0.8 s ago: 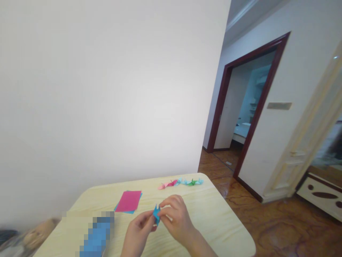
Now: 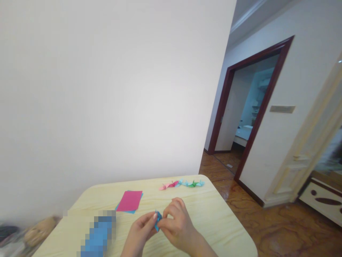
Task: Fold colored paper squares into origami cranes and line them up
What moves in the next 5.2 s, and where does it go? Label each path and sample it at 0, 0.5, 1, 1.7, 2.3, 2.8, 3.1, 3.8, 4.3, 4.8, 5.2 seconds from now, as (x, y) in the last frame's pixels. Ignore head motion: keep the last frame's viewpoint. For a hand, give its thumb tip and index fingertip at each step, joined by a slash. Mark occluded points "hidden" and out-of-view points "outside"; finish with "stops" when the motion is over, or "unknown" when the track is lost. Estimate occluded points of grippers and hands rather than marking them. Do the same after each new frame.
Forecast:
blue origami crane: (158, 220) (158, 219) (159, 220) (156, 224) (156, 231) (157, 231) (156, 229) stops
left hand: (158, 216)/(161, 215) (160, 216)/(159, 215) (160, 218)/(159, 218) (160, 217)/(160, 221) (161, 221)/(157, 229) (159, 221)/(160, 224) (160, 218)/(159, 225) (159, 217)/(158, 221) (159, 217)/(159, 220) (160, 216)/(158, 219) (158, 218)/(153, 216)
right hand: (165, 222)/(160, 227) (163, 218)/(165, 217) (158, 219)/(160, 219) (166, 215)/(163, 214) (163, 221)/(160, 221) (160, 218)/(160, 218) (163, 216)/(160, 219) stops

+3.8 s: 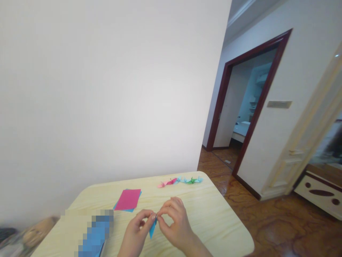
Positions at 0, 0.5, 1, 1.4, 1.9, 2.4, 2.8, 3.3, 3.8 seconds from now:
blue origami crane: (153, 226) (153, 227) (154, 226) (152, 226) (151, 212) (157, 211) (161, 205) (156, 186) (156, 185)
left hand: (157, 215)/(156, 219) (157, 216)/(156, 218) (157, 214)/(156, 217) (156, 216)/(151, 214) (154, 218)/(154, 223) (154, 212)/(150, 226) (155, 205)/(155, 216) (151, 186)/(151, 187) (153, 183)/(150, 187)
right hand: (161, 216)/(159, 217) (160, 216)/(160, 218) (161, 214)/(160, 215) (162, 215)/(159, 216) (161, 217)/(160, 215) (163, 206)/(164, 215) (167, 202)/(166, 208) (175, 200)/(175, 205) (184, 201)/(186, 205)

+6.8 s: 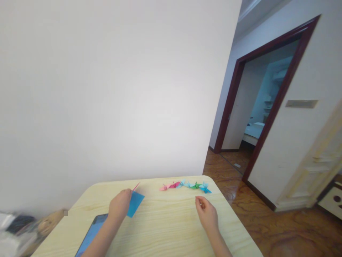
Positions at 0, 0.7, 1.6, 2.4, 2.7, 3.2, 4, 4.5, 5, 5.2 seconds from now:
magenta paper square: (135, 188) (164, 226) (164, 225) (164, 224) (165, 222) (168, 219) (167, 229) (164, 221) stops
left hand: (131, 194)/(131, 196) (157, 233)/(162, 227) (138, 213)/(138, 212) (142, 209)/(140, 199) (148, 208)/(150, 199) (165, 225)/(163, 211) (162, 229)/(161, 226) (161, 223)/(160, 222) (156, 220)/(156, 220) (156, 219)/(156, 220)
right hand: (197, 199)/(195, 199) (171, 234)/(170, 237) (175, 232)/(172, 233) (176, 231)/(172, 231) (175, 228)/(173, 231) (177, 220)/(173, 220) (173, 225)/(170, 215) (171, 215)/(168, 215) (170, 209)/(170, 214) (170, 209)/(170, 213)

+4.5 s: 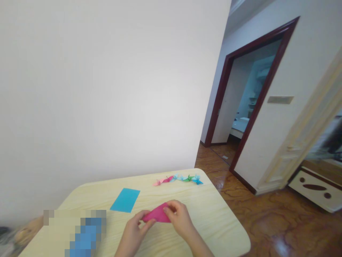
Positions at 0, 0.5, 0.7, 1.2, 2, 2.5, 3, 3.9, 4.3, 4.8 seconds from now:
magenta paper square: (159, 214) (159, 213) (161, 213) (160, 213) (161, 214) (161, 214) (157, 220) (152, 213) (149, 215) (148, 211)
left hand: (155, 217)/(155, 216) (151, 215)/(151, 215) (150, 213)/(150, 214) (149, 214)/(149, 214) (150, 214)/(149, 214) (146, 214)/(146, 216) (155, 220)/(154, 214) (149, 215)/(149, 214) (146, 216)/(145, 215) (146, 213)/(144, 215)
right hand: (165, 208)/(163, 209) (165, 203)/(164, 207) (165, 203)/(165, 206) (165, 203)/(164, 206) (166, 202)/(165, 206) (167, 203)/(166, 206) (161, 211)/(160, 213) (161, 208)/(164, 207) (162, 206)/(163, 205) (171, 199)/(169, 196)

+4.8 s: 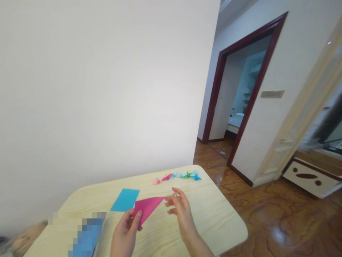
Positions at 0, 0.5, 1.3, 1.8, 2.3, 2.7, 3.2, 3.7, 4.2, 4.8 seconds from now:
magenta paper square: (147, 208) (149, 213) (150, 224) (151, 224) (151, 228) (149, 219) (151, 220) (140, 212) (152, 211) (161, 216)
left hand: (145, 211)/(144, 213) (148, 210)/(149, 209) (151, 210)/(150, 213) (152, 208)/(152, 210) (155, 203)/(150, 212) (149, 199)/(146, 206) (146, 198)/(144, 202) (131, 197)/(130, 200) (137, 200)/(135, 200) (158, 215)/(158, 219)
right hand: (170, 195)/(168, 193) (156, 205)/(159, 214) (155, 211)/(158, 217) (153, 215)/(154, 222) (154, 218)/(156, 223) (162, 223)/(162, 231) (168, 221)/(167, 228) (175, 208)/(175, 213) (158, 205)/(158, 207) (161, 205)/(161, 204)

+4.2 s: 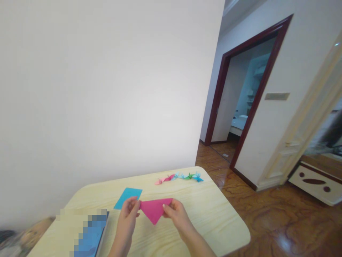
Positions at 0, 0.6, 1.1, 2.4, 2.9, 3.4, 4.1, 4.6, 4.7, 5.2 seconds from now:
magenta paper square: (154, 210) (163, 216) (159, 219) (166, 217) (165, 218) (163, 220) (157, 226) (156, 230) (157, 226) (140, 214)
left hand: (140, 199)/(138, 198) (161, 214)/(161, 219) (158, 210)/(160, 215) (157, 218)/(157, 220) (156, 218)/(155, 224) (156, 217)/(155, 223) (158, 212)/(157, 216) (157, 212)/(154, 220) (156, 211)/(154, 219) (140, 205)/(139, 211)
right hand: (161, 204)/(160, 206) (164, 205)/(163, 204) (167, 212)/(158, 216) (170, 207)/(169, 209) (170, 208)/(168, 212) (166, 210)/(164, 214) (157, 213)/(158, 218) (156, 219)/(158, 223) (156, 220)/(159, 226) (172, 226)/(172, 232)

